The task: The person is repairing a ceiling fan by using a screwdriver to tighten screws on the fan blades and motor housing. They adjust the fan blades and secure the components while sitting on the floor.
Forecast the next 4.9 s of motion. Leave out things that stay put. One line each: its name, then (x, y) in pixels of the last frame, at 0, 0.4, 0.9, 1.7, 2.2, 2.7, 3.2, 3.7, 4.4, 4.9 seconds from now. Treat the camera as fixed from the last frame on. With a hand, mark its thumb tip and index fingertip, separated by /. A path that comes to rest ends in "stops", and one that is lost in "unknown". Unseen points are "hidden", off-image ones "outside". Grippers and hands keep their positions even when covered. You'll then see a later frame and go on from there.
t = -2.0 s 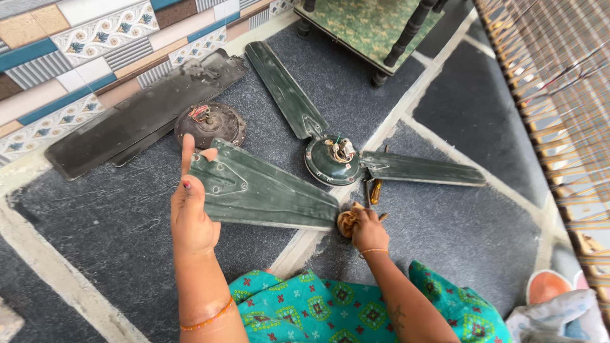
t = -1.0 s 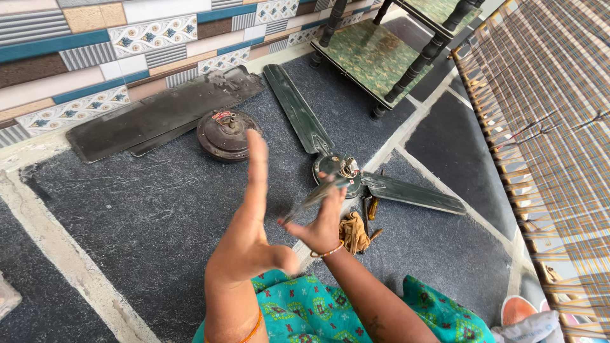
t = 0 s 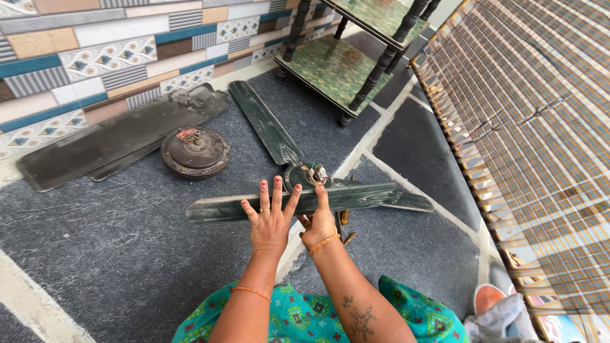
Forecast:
detached green fan blade: (300, 201) (298, 199) (266, 196) (256, 174) (254, 181) (251, 185) (241, 209) (236, 209) stops
green fan motor with two blades: (307, 177) (307, 177) (307, 177) (307, 177) (315, 174) (316, 174) (318, 172) stops
orange cloth rag: (330, 228) (330, 228) (330, 228) (330, 228) (330, 228) (330, 228) (330, 228) (338, 212) (340, 229) (340, 229)
left hand: (280, 208)/(299, 186) (281, 203)/(291, 181) (261, 225)/(243, 180) (258, 208)/(230, 168) (259, 212)/(231, 171) (257, 215)/(230, 173) (247, 239)/(221, 194) (246, 240)/(213, 201) stops
right hand: (321, 186)/(308, 194) (317, 186)/(307, 192) (360, 237)/(368, 231) (324, 216)/(325, 194) (322, 212)/(319, 194) (319, 213)/(319, 190) (339, 254)/(348, 226) (344, 217)/(346, 210) (362, 222)/(363, 222) (360, 220)/(367, 204)

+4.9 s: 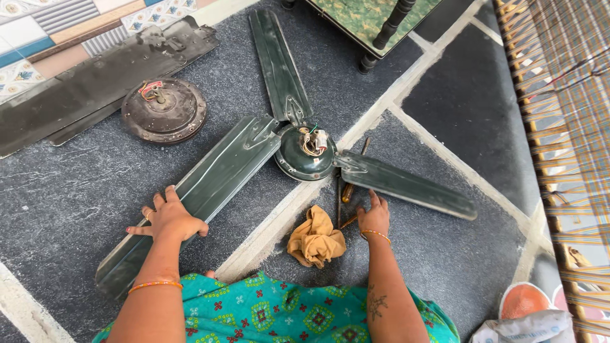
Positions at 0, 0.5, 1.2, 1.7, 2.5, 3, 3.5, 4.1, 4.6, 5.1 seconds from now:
detached green fan blade: (193, 200) (191, 202) (190, 197) (190, 198) (189, 200) (197, 194) (263, 146) (281, 155) (244, 164) (214, 185)
long metal socket wrench: (338, 201) (338, 201) (338, 201) (339, 203) (366, 209) (402, 176) outside outside hidden hidden
yellow-handled screwdriver: (348, 191) (348, 186) (357, 177) stops
left hand: (204, 236)/(170, 187) (204, 236)/(167, 187) (203, 234)/(166, 185) (204, 233)/(166, 186) (204, 235)/(166, 187) (211, 228)/(175, 180) (267, 228)/(239, 180) (295, 242)/(271, 193) (246, 225)/(220, 177) (222, 223)/(189, 172)
right hand: (360, 210)/(372, 191) (347, 193)/(360, 185) (356, 187)/(354, 176) (350, 186)/(349, 176) (378, 191)/(382, 196) (424, 170)/(428, 174) outside outside outside (363, 198)/(365, 196)

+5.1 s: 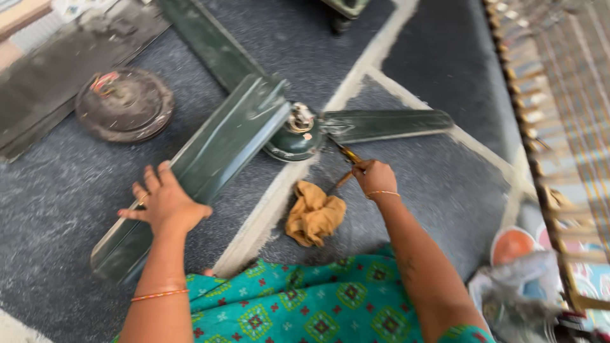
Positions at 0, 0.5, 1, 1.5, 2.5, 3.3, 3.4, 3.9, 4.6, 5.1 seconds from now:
detached green fan blade: (195, 173) (203, 160) (200, 164) (198, 165) (190, 164) (175, 187) (172, 187) (168, 200) (167, 216) (173, 216)
left hand: (210, 214)/(164, 162) (211, 208)/(161, 154) (210, 211)/(161, 157) (209, 211)/(161, 157) (203, 210)/(154, 156) (196, 220)/(151, 164) (195, 221)/(149, 164) (178, 240)/(142, 177) (169, 261)/(142, 200) (174, 263)/(146, 204)
right hand: (356, 170)/(358, 167) (352, 159)/(355, 157) (339, 161)/(335, 153) (346, 169)/(333, 160) (337, 182)/(325, 175) (312, 182)/(305, 160) (310, 183)/(304, 161) (310, 184)/(296, 162) stops

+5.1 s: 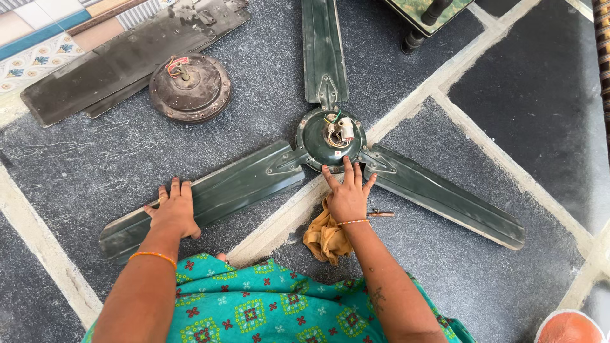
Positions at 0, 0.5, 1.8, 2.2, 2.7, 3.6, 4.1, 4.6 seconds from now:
detached green fan blade: (205, 197) (205, 198) (206, 200) (206, 200) (206, 201) (206, 201) (206, 201) (214, 217)
left hand: (196, 238)/(187, 182) (201, 243)/(187, 183) (200, 242)/(187, 185) (201, 244)/(187, 186) (207, 245)/(188, 188) (207, 244)/(189, 190) (210, 243)/(191, 183) (250, 204)/(204, 149)
right hand: (335, 193)/(323, 168) (334, 192)/(322, 168) (335, 192)/(323, 168) (335, 190)/(322, 168) (334, 191)/(322, 169) (336, 191)/(323, 169) (336, 191)/(323, 168) (366, 194)/(374, 171)

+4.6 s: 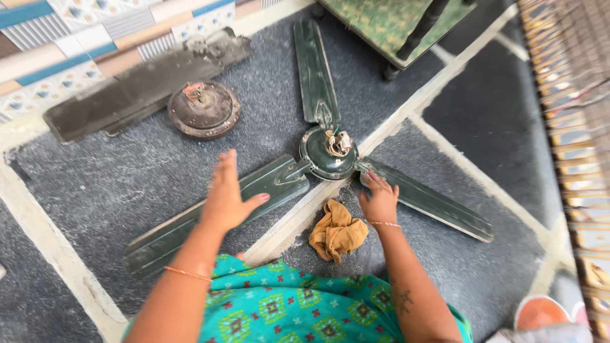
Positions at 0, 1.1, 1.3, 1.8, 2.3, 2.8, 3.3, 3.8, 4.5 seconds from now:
detached green fan blade: (217, 215) (217, 215) (217, 215) (217, 215) (228, 210) (227, 210) (225, 209) (228, 214) (220, 217)
left hand: (266, 199)/(228, 151) (284, 213)/(261, 175) (284, 199)/(259, 166) (318, 166)/(284, 138) (295, 203)/(273, 154) (290, 210)/(274, 157) (284, 210)/(274, 158) (286, 208)/(275, 157) (281, 188)/(278, 155)
right hand: (360, 196)/(366, 175) (356, 228)/(356, 209) (356, 240)/(355, 223) (346, 214)/(342, 208) (360, 194)/(358, 191) (373, 200)/(373, 199) (367, 202)/(368, 200) stops

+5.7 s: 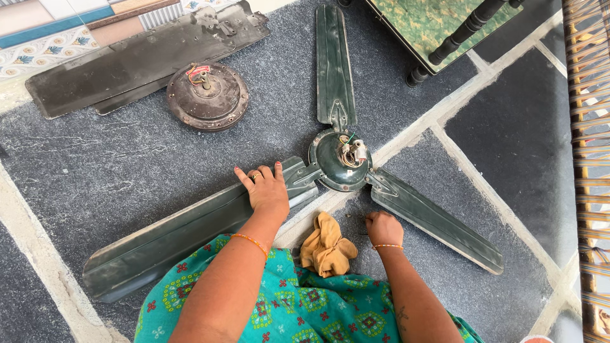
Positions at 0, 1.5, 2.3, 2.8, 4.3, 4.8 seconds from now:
detached green fan blade: (202, 227) (196, 228) (188, 228) (191, 226) (192, 229) (192, 232)
right hand: (368, 220)/(368, 219) (367, 211)/(369, 214) (315, 162)/(316, 161) (317, 163)/(315, 162) (343, 176)/(341, 172) (348, 222)/(349, 215)

